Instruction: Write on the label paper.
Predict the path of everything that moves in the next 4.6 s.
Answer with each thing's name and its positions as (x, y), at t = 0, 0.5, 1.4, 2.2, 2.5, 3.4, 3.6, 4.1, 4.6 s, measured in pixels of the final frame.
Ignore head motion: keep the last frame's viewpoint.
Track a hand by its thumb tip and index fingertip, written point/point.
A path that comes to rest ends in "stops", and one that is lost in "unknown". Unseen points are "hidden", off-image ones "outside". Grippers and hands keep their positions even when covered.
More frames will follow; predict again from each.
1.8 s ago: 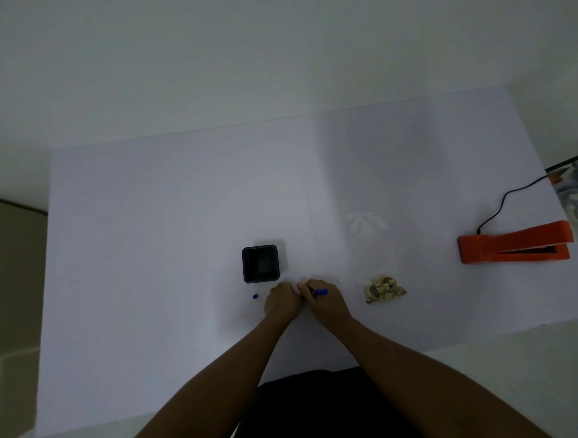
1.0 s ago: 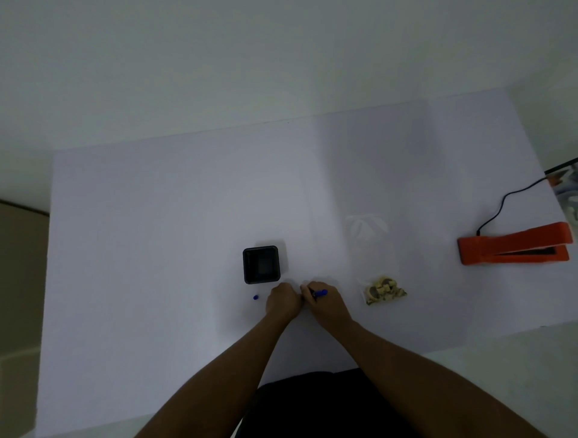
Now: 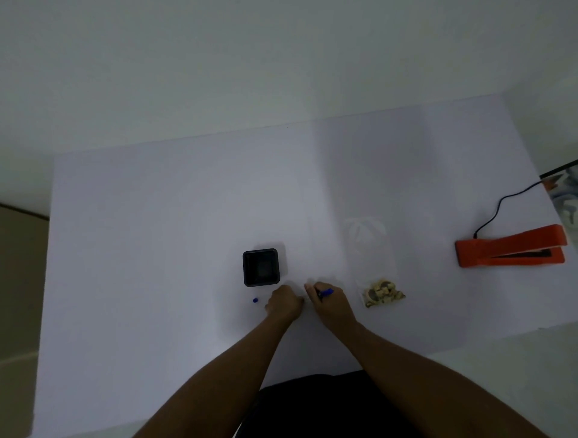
left hand: (301, 297)/(292, 301) (297, 297)/(292, 303) (300, 298)/(293, 302) (294, 302)/(292, 304) (295, 302)/(292, 302) (296, 298)/(292, 301) (301, 297)/(292, 301) (302, 298)/(297, 311) (245, 304)/(248, 308)
right hand: (309, 285)/(320, 302) (304, 292)/(309, 306) (307, 290)/(315, 306) (305, 298)/(310, 311) (305, 297)/(309, 309) (305, 296)/(313, 308) (307, 295)/(317, 309) (308, 292)/(311, 303) (305, 290)/(313, 306)

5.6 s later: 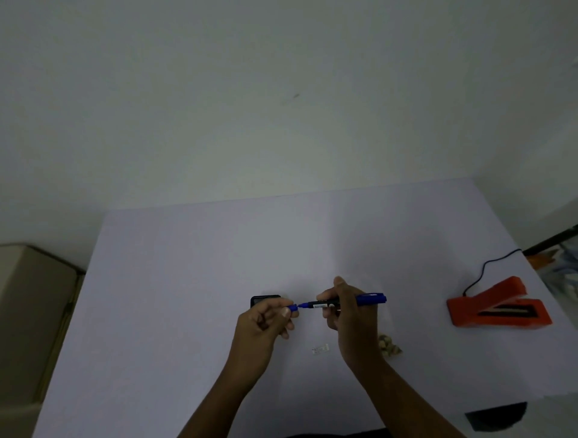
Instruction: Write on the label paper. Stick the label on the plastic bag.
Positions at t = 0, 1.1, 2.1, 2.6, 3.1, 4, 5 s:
blue marker pen: (343, 302) (284, 288) (251, 258) (250, 230) stops
small blue pen cap: (293, 308) (262, 289) hidden hidden hidden hidden hidden
black mesh pen holder: (265, 301) (265, 301) (258, 263) (255, 236) stops
small white label: (321, 349) (321, 349) (321, 349) (321, 349) (321, 349) (317, 347) (331, 266)
left hand: (284, 311)/(293, 306) (252, 282)/(260, 292) (240, 257)/(242, 258) (259, 253)/(254, 244) (311, 352)/(314, 350) (321, 345)/(312, 338) (324, 271)/(332, 272)
right hand: (337, 281)/(321, 299) (307, 280)/(293, 291) (267, 269)/(266, 272) (281, 265)/(276, 261) (337, 349)/(332, 342) (321, 348)/(323, 341) (326, 250)/(327, 242)

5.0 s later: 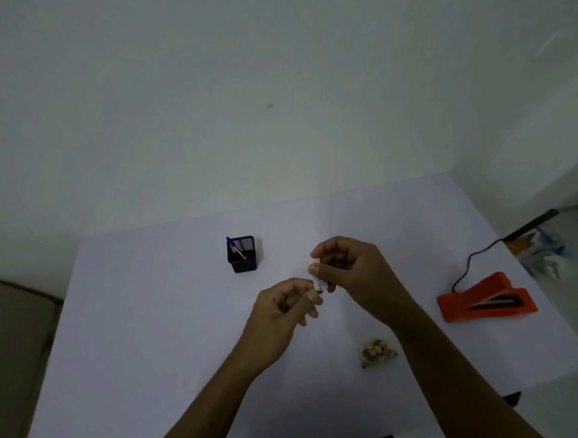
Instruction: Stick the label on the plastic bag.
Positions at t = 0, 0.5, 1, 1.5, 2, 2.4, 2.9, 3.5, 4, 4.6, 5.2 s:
small white label: (319, 284) (320, 295) (323, 293) (340, 297) (331, 291) (329, 290) (336, 287) (341, 310) (337, 332) (352, 328) (366, 320)
white label backing paper: hidden hidden hidden hidden hidden hidden (321, 293) (291, 356) hidden hidden (294, 344)
left hand: (312, 291)/(321, 290) (305, 300)/(319, 304) (315, 306)/(330, 313) (332, 306)/(345, 319) (328, 299)/(342, 311) (329, 298)/(340, 306) (313, 303)/(323, 311) (289, 360)/(289, 372) (310, 330)/(316, 350) (347, 323)/(350, 323) (364, 320)/(361, 318)
right hand: (312, 268)/(313, 259) (312, 283)/(314, 270) (318, 287)/(320, 270) (337, 286)/(341, 270) (350, 319)/(341, 300) (345, 306)/(336, 299) (346, 282)/(348, 287) (350, 311)/(352, 316) (349, 333)/(347, 336) (375, 325)/(370, 317) (369, 320)/(375, 327)

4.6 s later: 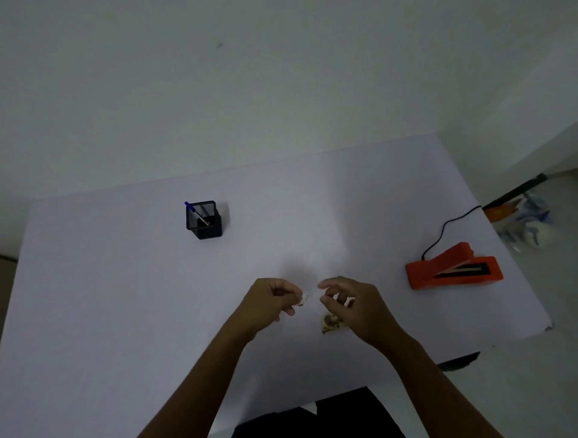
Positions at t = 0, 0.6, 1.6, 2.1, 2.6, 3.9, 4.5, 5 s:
small white label: (303, 299) (327, 288) (330, 288) (330, 287) (330, 288) (327, 289) (333, 288) (333, 288)
left hand: (297, 294)/(301, 294) (325, 288)/(323, 286) (323, 285)/(322, 287) (323, 286)/(323, 287) (324, 286)/(317, 288) (326, 287)/(312, 287) (333, 283)/(314, 283) (313, 289)/(311, 290)
right hand: (324, 297)/(320, 289) (330, 288)/(335, 295) (336, 289)/(341, 297) (331, 285)/(343, 291) (334, 285)/(352, 288) (326, 279)/(345, 286) (339, 278)/(351, 285) (349, 290)/(355, 292)

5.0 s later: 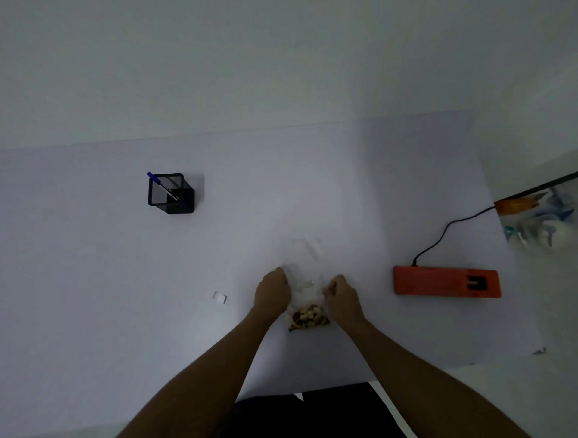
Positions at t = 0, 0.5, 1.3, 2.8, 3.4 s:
small white label: (307, 285) (302, 276) (290, 195) (302, 195) (302, 195)
clear plastic bag of nuts: (308, 302) (303, 293) (291, 211) (306, 213) (306, 213)
orange heat sealer: (446, 282) (446, 282) (446, 282) (467, 257) (445, 209)
left hand: (286, 284)/(283, 285) (288, 304)/(282, 309) (276, 232)/(278, 235) (465, 255)/(434, 257) (441, 193)/(434, 208)
right hand: (325, 289)/(331, 293) (323, 299)/(322, 302) (304, 226)/(308, 214) (473, 287)/(474, 274) (483, 219)/(475, 206)

